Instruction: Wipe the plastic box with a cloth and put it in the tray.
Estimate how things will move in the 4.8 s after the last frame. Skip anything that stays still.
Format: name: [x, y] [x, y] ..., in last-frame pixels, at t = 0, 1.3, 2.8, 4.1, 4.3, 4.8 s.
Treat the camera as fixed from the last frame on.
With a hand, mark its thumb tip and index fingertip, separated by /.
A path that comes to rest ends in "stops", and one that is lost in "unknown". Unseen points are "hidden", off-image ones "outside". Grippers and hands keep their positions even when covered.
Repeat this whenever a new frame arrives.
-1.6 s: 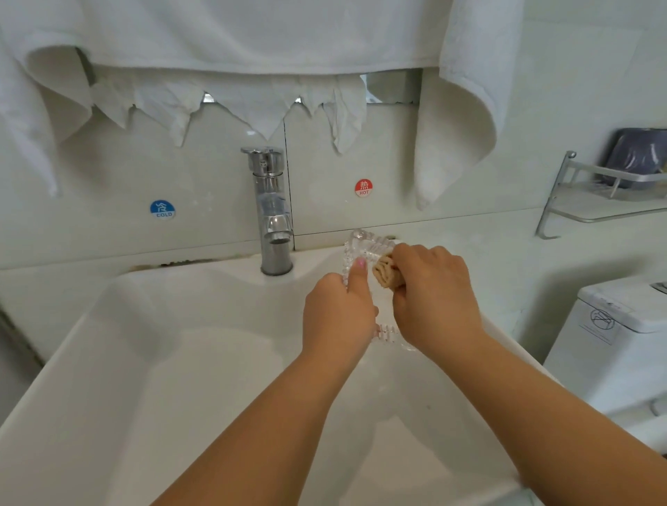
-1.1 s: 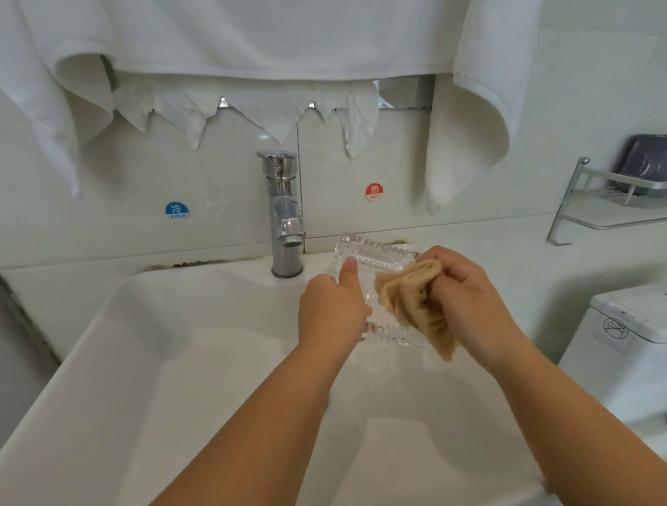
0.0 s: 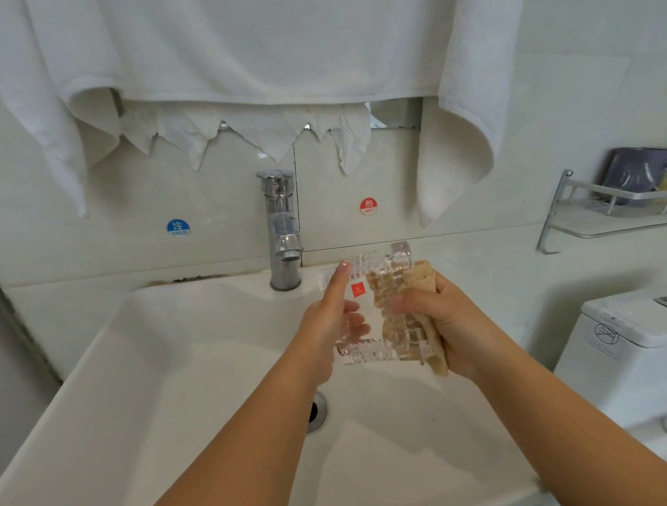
clear ribbed square plastic box: [379, 308] [381, 302] [397, 342] [360, 298] [377, 300] [372, 299]
tan cloth: [415, 311] [426, 305] [441, 313] [409, 305] [420, 311] [423, 311]
left hand: [348, 254]/[366, 303] [367, 247]/[359, 289] [394, 311]/[392, 321] [357, 270]/[356, 281] [374, 278]/[373, 284] [371, 274]/[376, 282]
right hand: [385, 310]/[379, 288] [430, 250]/[388, 285] [425, 279]/[421, 285] [391, 273]/[388, 285] [421, 260]/[394, 294] [410, 270]/[400, 285]

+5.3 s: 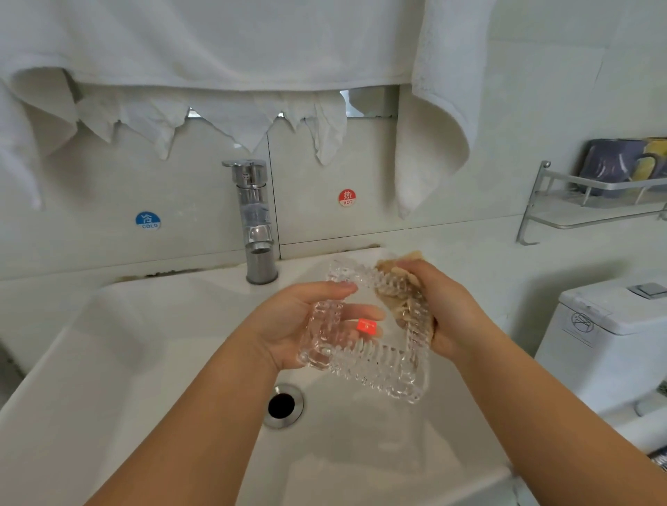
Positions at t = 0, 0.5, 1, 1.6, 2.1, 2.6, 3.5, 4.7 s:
clear ribbed square plastic box: [369, 328] [366, 299] [361, 296] [353, 290] [362, 291] [367, 310] [353, 290] [382, 291]
tan cloth: [402, 292] [401, 287] [402, 299] [398, 315] [408, 311] [404, 287] [398, 305] [429, 295]
left hand: [361, 296]/[361, 296] [346, 274]/[341, 272] [348, 266]/[349, 264] [340, 260]/[338, 263] [353, 254]/[368, 265] [356, 277]/[352, 280] [341, 260]/[337, 259] [329, 236]/[387, 270]
right hand: [391, 266]/[380, 274] [405, 243]/[377, 281] [398, 248]/[371, 279] [398, 275]/[395, 288] [402, 271]/[395, 280] [402, 252]/[386, 266] [403, 252]/[366, 280] [415, 260]/[407, 268]

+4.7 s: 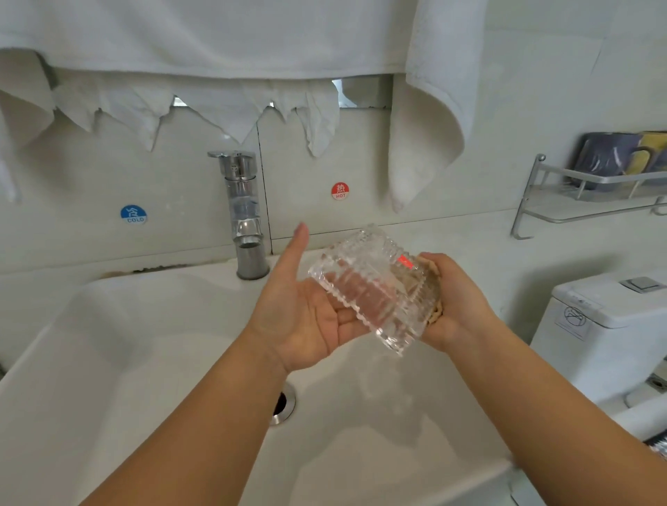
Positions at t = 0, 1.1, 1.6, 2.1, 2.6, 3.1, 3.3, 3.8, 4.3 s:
clear ribbed square plastic box: [375, 286] [334, 287] [334, 282] [334, 293] [333, 294] [319, 291] [335, 297] [320, 298] [363, 301]
tan cloth: [423, 290] [384, 301] [389, 311] [366, 264] [356, 254] [338, 270] [350, 258] [344, 274] [414, 297]
left hand: [319, 229]/[380, 264] [329, 260]/[337, 262] [332, 257]/[344, 262] [347, 271]/[358, 264] [349, 280]/[359, 254] [347, 269]/[349, 260] [349, 275]/[356, 259] [350, 277]/[355, 264] [359, 287]/[367, 267]
right hand: [408, 254]/[401, 262] [370, 256]/[356, 278] [378, 263]/[357, 275] [348, 282]/[341, 246] [352, 257]/[335, 231] [339, 275]/[310, 247] [350, 257]/[329, 236] [326, 272]/[316, 253] [381, 283]/[390, 269]

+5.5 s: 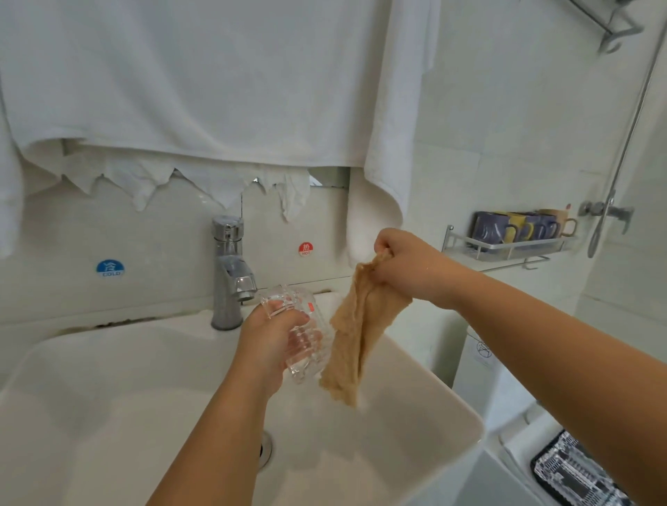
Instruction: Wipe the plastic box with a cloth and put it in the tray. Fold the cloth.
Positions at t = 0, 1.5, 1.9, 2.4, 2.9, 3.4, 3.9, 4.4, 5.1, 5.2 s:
clear ribbed square plastic box: [299, 329] outside outside outside outside outside outside outside hidden hidden
tan cloth: [361, 323] outside outside outside outside outside outside [628, 414] [434, 334] [422, 332]
left hand: [308, 320]/[302, 304] [629, 356]/[609, 359] outside outside [622, 473]/[630, 473] [620, 482]/[625, 469] [625, 465]/[622, 466] [637, 407]/[627, 392] [454, 279]/[451, 284] [441, 306]/[437, 294]
right hand: [379, 266]/[380, 260] outside outside outside outside outside outside [620, 341]/[611, 350] [441, 293]/[421, 305] [430, 313]/[420, 313]

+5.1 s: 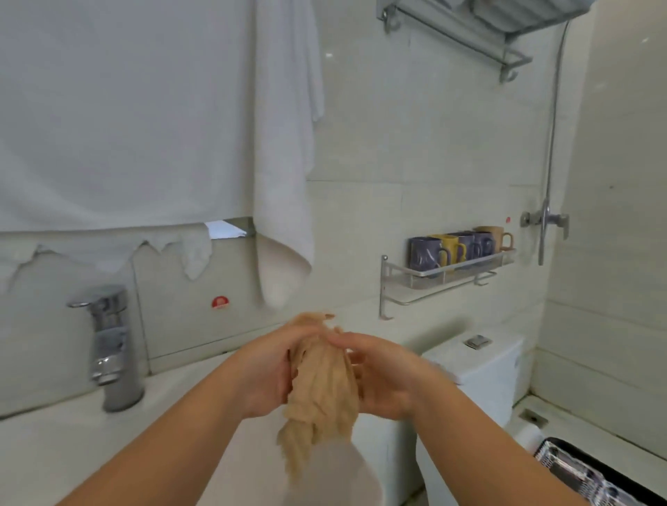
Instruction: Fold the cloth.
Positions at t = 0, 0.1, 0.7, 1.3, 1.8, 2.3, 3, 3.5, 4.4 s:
tan cloth: [319, 394] [308, 393] [284, 419] [280, 389] [285, 382] [285, 363] [294, 370] [300, 384] [296, 364]
left hand: [330, 332]/[340, 333] [318, 365]/[326, 347] [263, 379]/[270, 375] [217, 366]/[234, 366] [214, 361]/[220, 362] [227, 343]/[219, 340] [263, 333]/[264, 334] [288, 342]/[303, 336] [275, 326]/[277, 325]
right hand: [322, 348]/[313, 360] [320, 369]/[311, 369] [288, 388]/[299, 387] [346, 340]/[342, 348] [377, 347]/[368, 351] [360, 317]/[356, 320] [332, 330]/[326, 349] [302, 341]/[294, 356] [324, 340]/[337, 341]

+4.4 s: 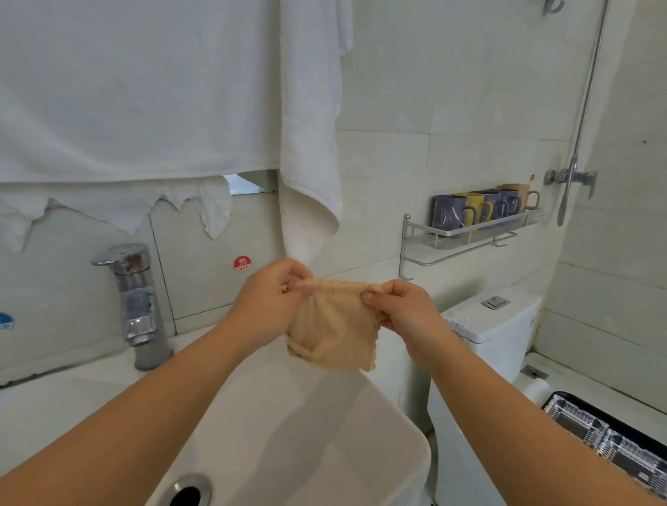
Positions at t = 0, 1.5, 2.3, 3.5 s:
tan cloth: [335, 323] [339, 318] [340, 326] [344, 378]
left hand: [311, 285]/[314, 283] [312, 305]/[313, 305] [320, 306]/[313, 288] [314, 348]/[305, 351]
right hand: [361, 299]/[376, 300] [336, 272]/[346, 287] [344, 273]/[343, 279] [343, 338]/[345, 335]

